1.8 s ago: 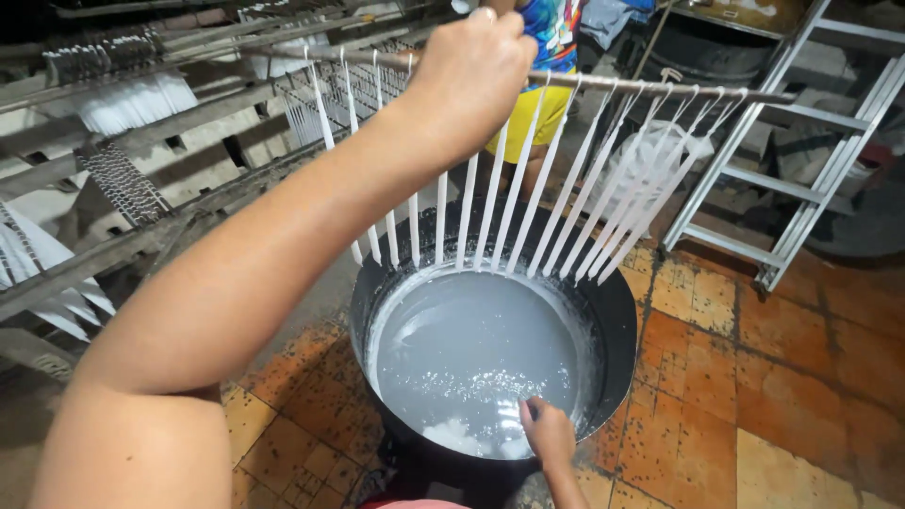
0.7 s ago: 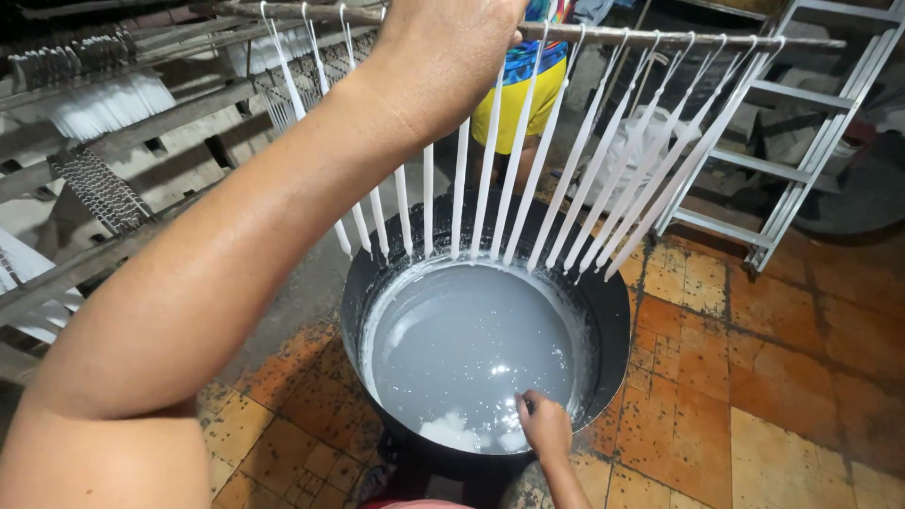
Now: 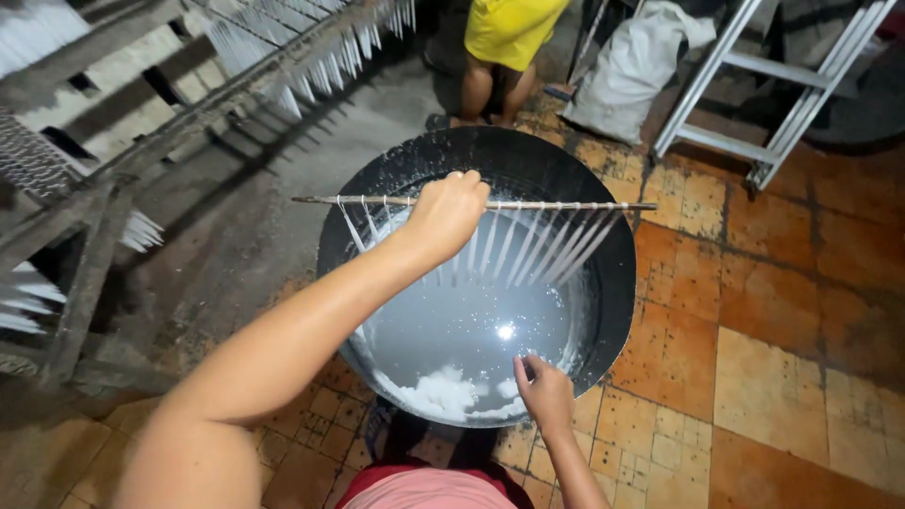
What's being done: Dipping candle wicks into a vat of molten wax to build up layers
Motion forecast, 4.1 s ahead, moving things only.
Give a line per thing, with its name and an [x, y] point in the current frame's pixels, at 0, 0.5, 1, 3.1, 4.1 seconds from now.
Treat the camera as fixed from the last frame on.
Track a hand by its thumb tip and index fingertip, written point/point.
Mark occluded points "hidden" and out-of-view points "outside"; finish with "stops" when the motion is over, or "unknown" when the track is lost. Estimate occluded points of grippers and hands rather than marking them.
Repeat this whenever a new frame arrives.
rod of thick white candles: [478, 230] [469, 219] [457, 240] hidden [120, 46]
left hand: [461, 205]/[473, 206] [455, 218]/[462, 216] [448, 242]/[454, 239] unknown
right hand: [516, 361]/[519, 371] [518, 358]/[517, 364] [520, 350]/[520, 357] [521, 350]/[522, 364] [497, 360]/[500, 366]

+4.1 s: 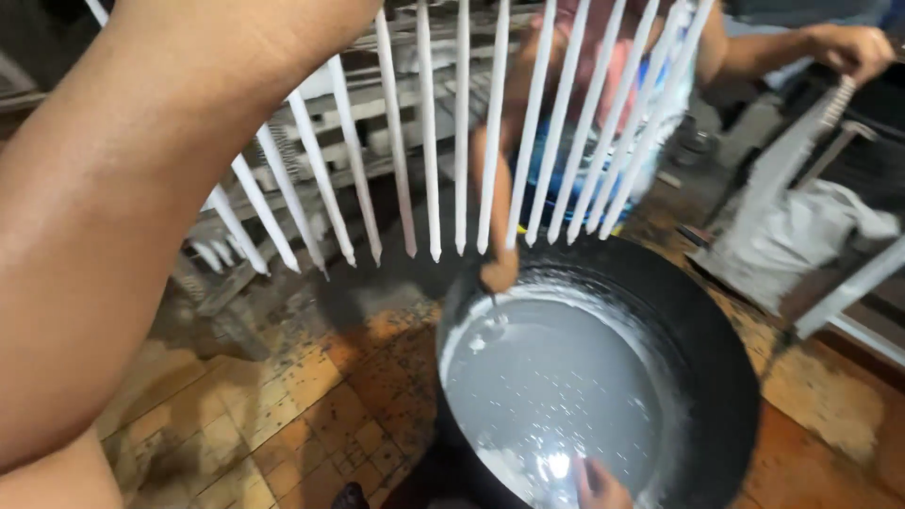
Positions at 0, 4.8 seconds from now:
rod of thick white candles: [445, 120] [209, 181]
left hand: [456, 49]/[481, 64] [260, 148]/[258, 157]

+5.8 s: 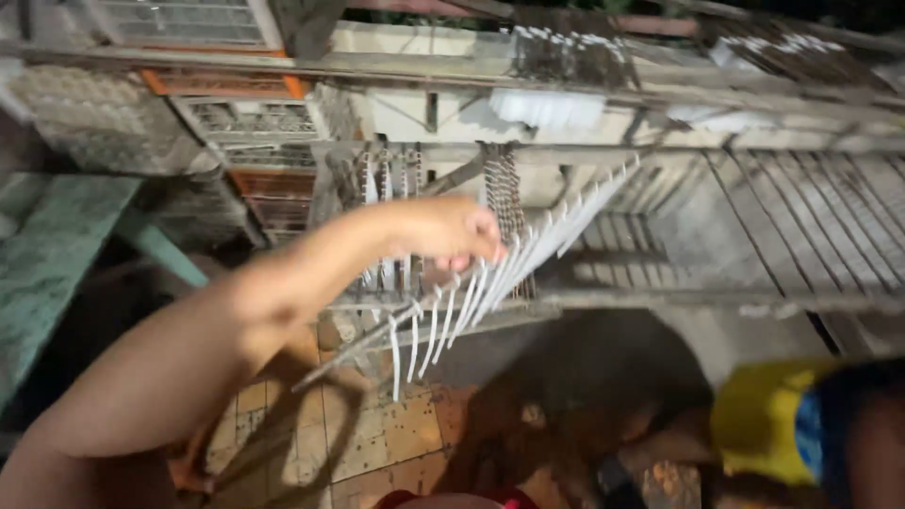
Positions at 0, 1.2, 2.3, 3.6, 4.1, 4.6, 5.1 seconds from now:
rod of thin wax-coated wicks: [495, 269] hidden hidden outside outside outside outside

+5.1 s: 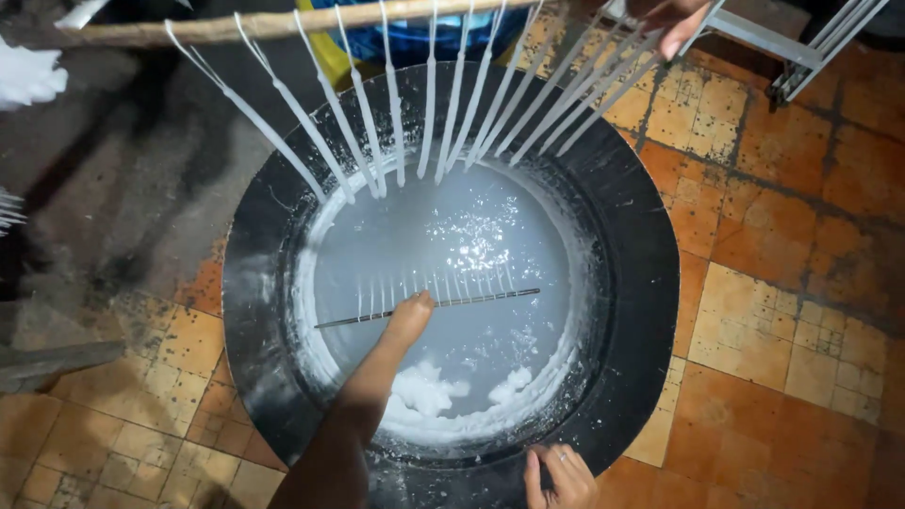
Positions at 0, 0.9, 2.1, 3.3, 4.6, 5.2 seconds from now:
rod of thin wax-coated wicks: [430, 301] [435, 317] [435, 482] outside [431, 271] [420, 308]
left hand: [415, 314]/[426, 310] [413, 321]/[422, 320] [346, 440]/[369, 443] outside [431, 279]/[427, 281] [414, 316]/[425, 311]
right hand: [535, 449]/[527, 454] [539, 466]/[533, 478] outside outside [505, 475]/[509, 455] [503, 459]/[500, 450]

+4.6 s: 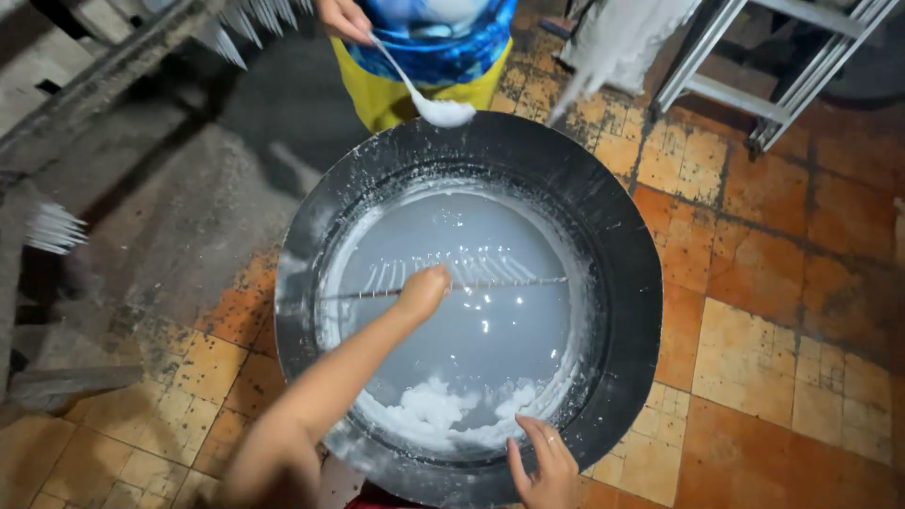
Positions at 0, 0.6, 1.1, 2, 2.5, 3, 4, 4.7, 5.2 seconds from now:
rod of thin wax-coated wicks: [444, 283] [431, 323] [446, 330] [483, 412] [492, 444] [502, 430] [451, 287] [447, 326] [447, 328]
left hand: [444, 289]/[441, 291] [425, 330]/[436, 326] [441, 333]/[449, 333] [507, 378]/[501, 360] [511, 412]/[503, 388] [506, 417]/[500, 394] [458, 294]/[451, 292] [447, 335]/[447, 333] [445, 335]/[442, 331]
right hand: [513, 438]/[516, 419] [511, 424]/[508, 418] [506, 441]/[506, 426] [577, 412]/[576, 395] [594, 445]/[590, 427] outside [529, 445]/[544, 480] [524, 430]/[537, 464] [526, 439]/[540, 473]

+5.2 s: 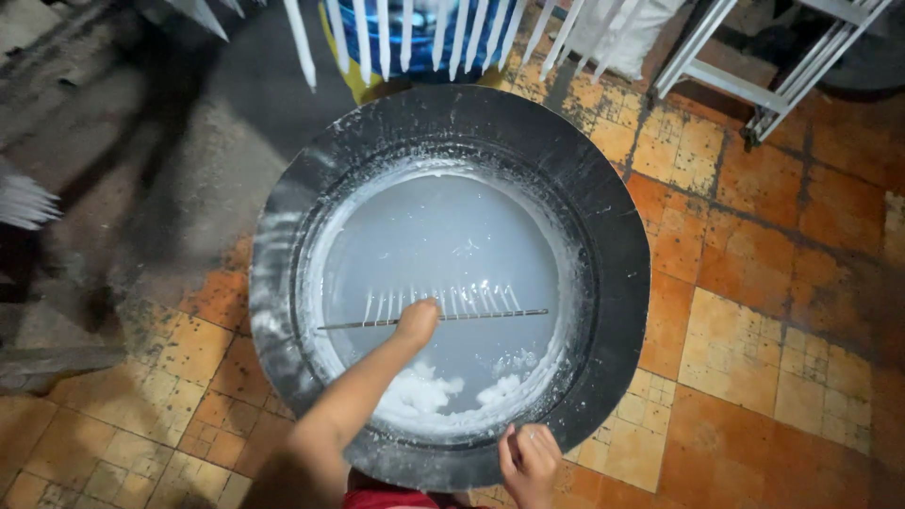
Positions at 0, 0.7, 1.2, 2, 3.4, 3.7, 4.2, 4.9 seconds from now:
rod of thin wax-coated wicks: [436, 314] [463, 381] [469, 464] [450, 480] [447, 281] [443, 291] [439, 316] [444, 299]
left hand: [433, 321]/[431, 317] [464, 340]/[447, 325] [493, 435]/[474, 408] [457, 483]/[447, 455] [447, 282]/[448, 281] [445, 299]/[443, 300] [434, 323]/[441, 320] [445, 292]/[447, 291]
right hand: [508, 426]/[522, 460] [642, 396]/[655, 394] [666, 443]/[662, 420] [642, 441]/[634, 424] [508, 420]/[514, 415] [513, 412]/[516, 410] [511, 399]/[514, 399] [514, 419]/[516, 424]

